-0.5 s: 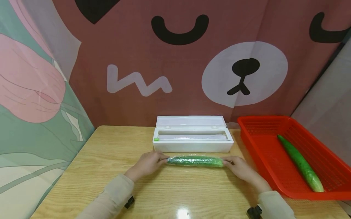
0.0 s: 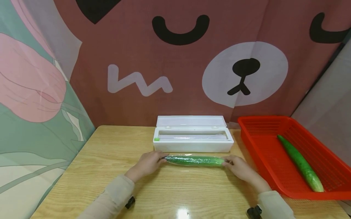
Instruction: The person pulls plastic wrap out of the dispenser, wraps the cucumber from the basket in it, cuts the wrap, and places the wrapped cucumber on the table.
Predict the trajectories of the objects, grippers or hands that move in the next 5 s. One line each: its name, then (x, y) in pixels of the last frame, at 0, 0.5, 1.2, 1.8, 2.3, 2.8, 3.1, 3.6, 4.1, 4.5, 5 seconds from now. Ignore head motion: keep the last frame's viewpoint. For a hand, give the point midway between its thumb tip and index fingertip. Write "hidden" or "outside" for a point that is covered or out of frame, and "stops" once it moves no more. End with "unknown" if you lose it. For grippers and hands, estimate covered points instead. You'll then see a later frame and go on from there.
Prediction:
plastic-wrapped cucumber: (195, 161) (191, 160) (173, 160) (154, 157) (137, 155) (120, 156) (114, 157) (112, 160) (112, 161) (114, 155) (114, 155)
left hand: (169, 159) (165, 159) (146, 158) (124, 151) (106, 150) (91, 153) (84, 154) (82, 156) (82, 157) (80, 152) (101, 143)
right hand: (223, 163) (220, 161) (203, 160) (183, 158) (167, 157) (148, 157) (140, 157) (136, 161) (137, 162) (144, 159) (154, 153)

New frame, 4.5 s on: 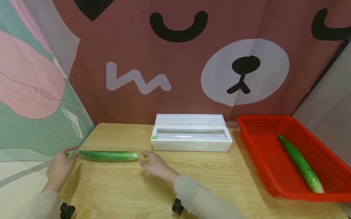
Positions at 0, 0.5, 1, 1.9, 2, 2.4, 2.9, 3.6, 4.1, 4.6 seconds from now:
left hand: (78, 149) (98, 141) (117, 137) (140, 140) (142, 139) (151, 135) (158, 135) (163, 136) stops
right hand: (141, 157) (151, 151) (170, 146) (201, 143) (204, 143) (216, 140) (226, 136) (225, 133) stops

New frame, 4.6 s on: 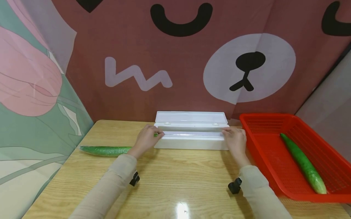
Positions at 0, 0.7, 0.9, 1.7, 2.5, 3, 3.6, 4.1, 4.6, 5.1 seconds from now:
sheet of clear plastic wrap: (192, 133) (193, 130) (193, 130) (193, 128) (193, 127) (194, 126) (194, 124) (194, 124) (194, 122) (194, 121)
left hand: (165, 134) (165, 129) (165, 128) (164, 124) (164, 121) (164, 119) (164, 115) (164, 112) (163, 109) (163, 106)
right hand: (225, 130) (227, 126) (227, 126) (227, 122) (228, 120) (229, 118) (230, 116) (231, 113) (232, 110) (232, 107)

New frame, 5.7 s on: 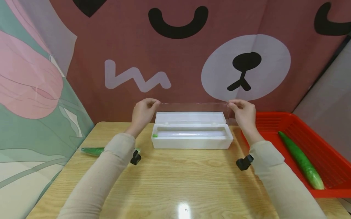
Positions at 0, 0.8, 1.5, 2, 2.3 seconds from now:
sheet of clear plastic wrap: (193, 119) (194, 116) (194, 114) (194, 112) (194, 110)
left hand: (161, 103) (161, 97) (159, 92) (158, 89) (158, 86)
right hand: (230, 102) (233, 96) (235, 91) (235, 87) (236, 85)

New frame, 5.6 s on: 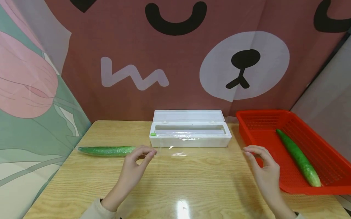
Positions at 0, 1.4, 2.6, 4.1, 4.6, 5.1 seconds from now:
sheet of clear plastic wrap: (196, 144) (192, 155) (193, 160) stops
left hand: (157, 153) (158, 180) (159, 186) (160, 165) stops
right hand: (247, 152) (232, 178) (229, 190) (249, 138) (264, 117) (274, 114)

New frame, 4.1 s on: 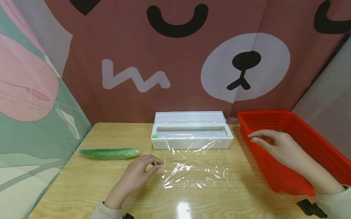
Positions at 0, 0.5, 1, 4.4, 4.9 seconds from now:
right hand: (252, 139) (266, 118) (276, 114) unknown

